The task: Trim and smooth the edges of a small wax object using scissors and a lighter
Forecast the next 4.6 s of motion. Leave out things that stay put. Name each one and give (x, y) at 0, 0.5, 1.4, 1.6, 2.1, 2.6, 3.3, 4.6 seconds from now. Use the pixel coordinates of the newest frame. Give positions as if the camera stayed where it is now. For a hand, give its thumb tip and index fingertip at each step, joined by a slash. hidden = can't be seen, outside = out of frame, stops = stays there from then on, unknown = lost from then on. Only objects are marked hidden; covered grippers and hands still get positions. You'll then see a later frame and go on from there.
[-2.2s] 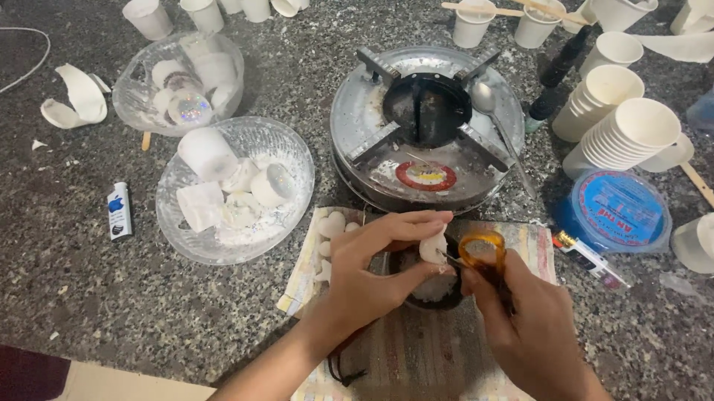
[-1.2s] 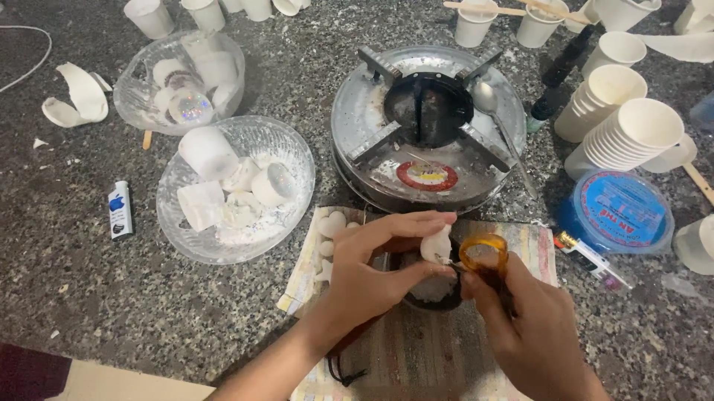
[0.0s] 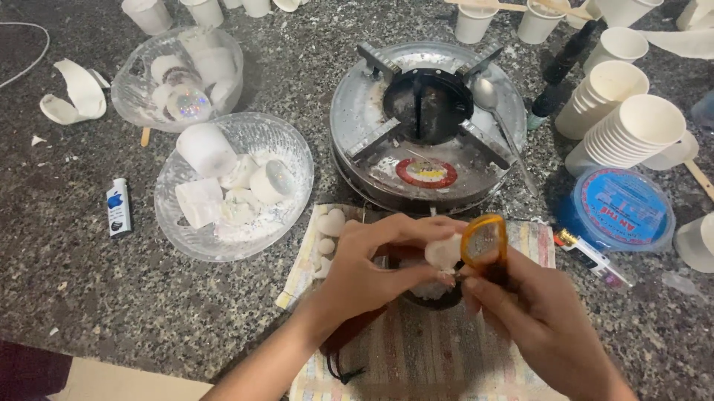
small white wax piece: (443, 252) (440, 247) (442, 241) (442, 242) (439, 237) (439, 236) (439, 250) (439, 252)
orange-handled scissors: (489, 267) (493, 261) (496, 260) (494, 262) (499, 256) (494, 257) (497, 250) (507, 257)
left hand: (449, 274)/(449, 234) (451, 273)/(447, 232) (448, 271)/(453, 215) (448, 266)/(453, 216) (445, 258)/(450, 213) (446, 258)/(449, 210) (455, 287)/(446, 229) (456, 282)/(457, 230)
right hand: (471, 285)/(469, 287) (478, 273)/(476, 267) (481, 268)/(479, 263) (478, 271)/(480, 268) (484, 266)/(503, 268) (473, 268)/(473, 275) (473, 264)/(475, 267) (484, 271)/(478, 266)

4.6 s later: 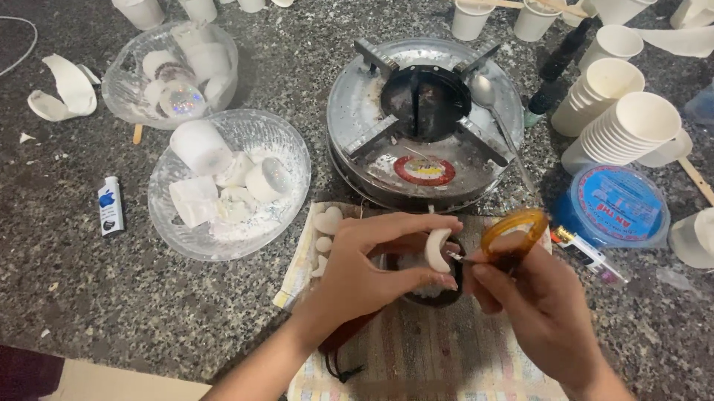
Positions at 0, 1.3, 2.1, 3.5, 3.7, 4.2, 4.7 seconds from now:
small white wax piece: (437, 251) (443, 232) (444, 247) stops
orange-handled scissors: (504, 255) (493, 247) (516, 244) (514, 265) (506, 264) (502, 262) (500, 273)
left hand: (455, 280)/(456, 228) (432, 239)/(442, 233) (450, 277)/(455, 223) (452, 277)/(455, 225) (453, 275)/(454, 221) stops
right hand: (482, 269)/(476, 264) (472, 262)/(470, 255) (487, 253)/(480, 242) (499, 259)/(490, 246) (502, 256)/(490, 243) (482, 264)/(472, 250) (492, 263)/(485, 247)

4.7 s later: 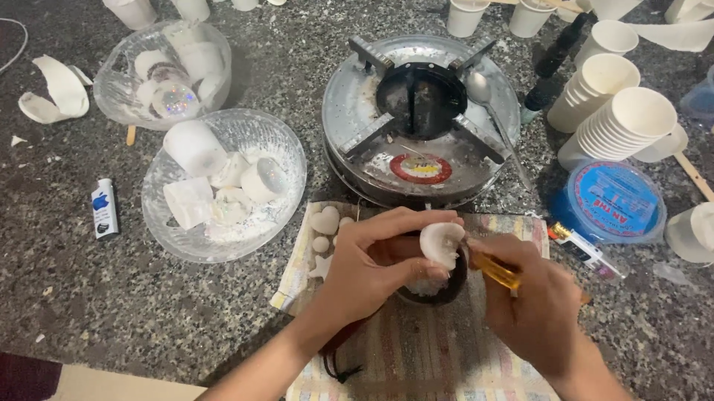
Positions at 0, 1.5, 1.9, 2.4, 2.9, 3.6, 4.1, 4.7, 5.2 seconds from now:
orange-handled scissors: (498, 270) (513, 259) (499, 264) (498, 256) (499, 259) (497, 255) (507, 256) (499, 261) (501, 253)
left hand: (447, 270)/(454, 219) (444, 264)/(451, 214) (444, 256)/(455, 215) (442, 256)/(453, 216) (442, 255)/(455, 216) (446, 258)/(455, 220) (445, 265)/(458, 220) (443, 262)/(453, 217) (441, 276)/(446, 237)
right hand: (489, 261)/(482, 244) (481, 258)/(475, 276) (491, 257)/(477, 240) (472, 263)/(471, 257) (467, 262)/(472, 281) (469, 258)/(469, 259) (495, 249)/(484, 239) (464, 263)/(461, 263) (471, 256)/(471, 255)

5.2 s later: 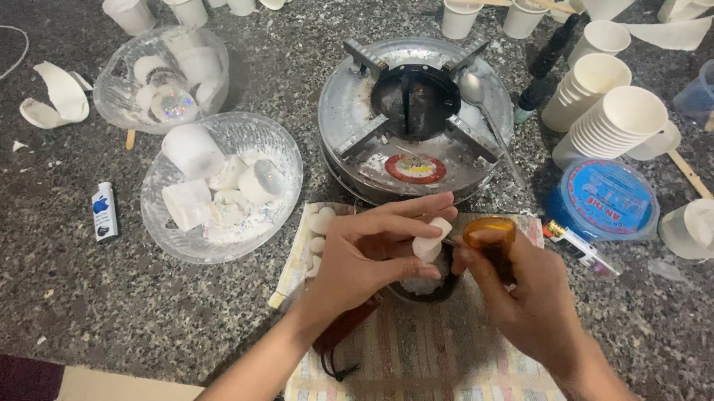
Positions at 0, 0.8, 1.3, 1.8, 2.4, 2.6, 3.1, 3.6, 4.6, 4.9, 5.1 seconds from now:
small white wax piece: (431, 241) (437, 262) (410, 234) (422, 235) (435, 250) (432, 253) (421, 242) (427, 244) (425, 235) (431, 244) (432, 239)
orange-handled scissors: (494, 251) (489, 261) (488, 240) (506, 234) (486, 237) (478, 235) (510, 252) (488, 253) (474, 251) (490, 251) (492, 252)
left hand: (434, 273)/(438, 234) (445, 293)/(432, 200) (426, 259)/(409, 211) (436, 261)/(416, 218) (431, 270)/(434, 227) (430, 279)/(443, 229) (427, 276)/(426, 212) (437, 266)/(441, 218) (430, 257)/(438, 213) (440, 269)/(445, 222) (446, 269)/(446, 213)
right hand: (466, 254)/(465, 253) (462, 275)/(439, 255) (468, 264)/(453, 256) (479, 269)/(467, 252) (465, 265)/(447, 251) (464, 259)/(447, 246) (487, 275)/(491, 251) (479, 271)/(485, 246) (460, 273)/(464, 273) (472, 268)/(478, 266) (477, 264)/(481, 256)

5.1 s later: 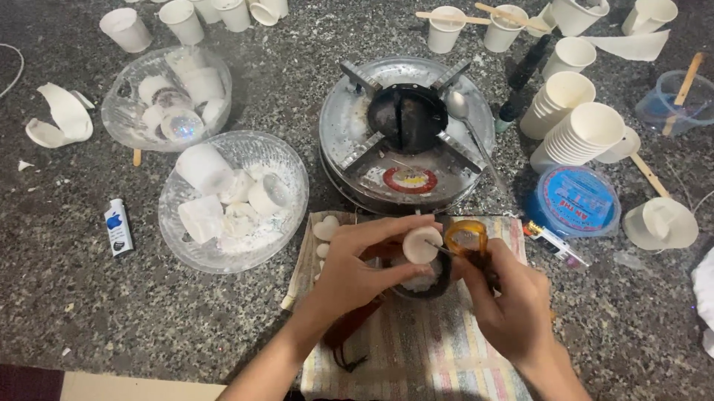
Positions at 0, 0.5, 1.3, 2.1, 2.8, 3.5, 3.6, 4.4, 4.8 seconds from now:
right hand: (461, 264)/(465, 257) (461, 271)/(461, 249) (454, 270)/(453, 268) (451, 267)/(451, 260) (448, 276)/(447, 279) (449, 269)/(448, 277) (449, 270)/(447, 280) (449, 272)/(447, 280) (454, 264)/(454, 278)

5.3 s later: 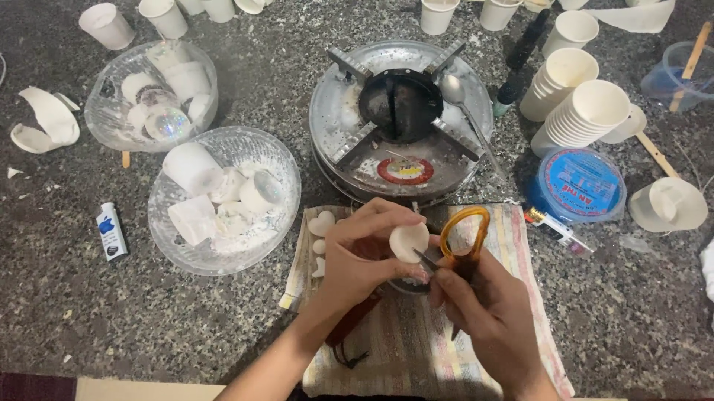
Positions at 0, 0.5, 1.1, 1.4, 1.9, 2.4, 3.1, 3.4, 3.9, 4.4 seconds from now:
small white wax piece: (408, 242) (419, 247) (415, 238) (413, 235) (421, 236) (425, 247) (426, 244) (422, 238) (419, 236) (426, 239)
orange-handled scissors: (463, 255) (465, 261) (470, 257) (468, 254) (474, 252) (473, 251) (478, 249) (468, 253) (468, 246) (473, 236)
left hand: (425, 275)/(418, 222) (430, 277)/(429, 221) (435, 268)/(426, 215) (435, 264)/(425, 215) (436, 264)/(432, 212) (437, 272)/(435, 228) (433, 274)/(434, 228) (430, 268)/(430, 221) (435, 266)/(431, 214) (418, 234)/(429, 223)
right hand: (443, 272)/(429, 244) (449, 280)/(443, 282) (457, 265)/(469, 265) (455, 269)/(456, 284) (458, 267)/(458, 283) (478, 267)/(473, 258) (473, 271)/(480, 257) (468, 267)/(465, 261) (467, 264)/(463, 238) (469, 250)/(471, 234)

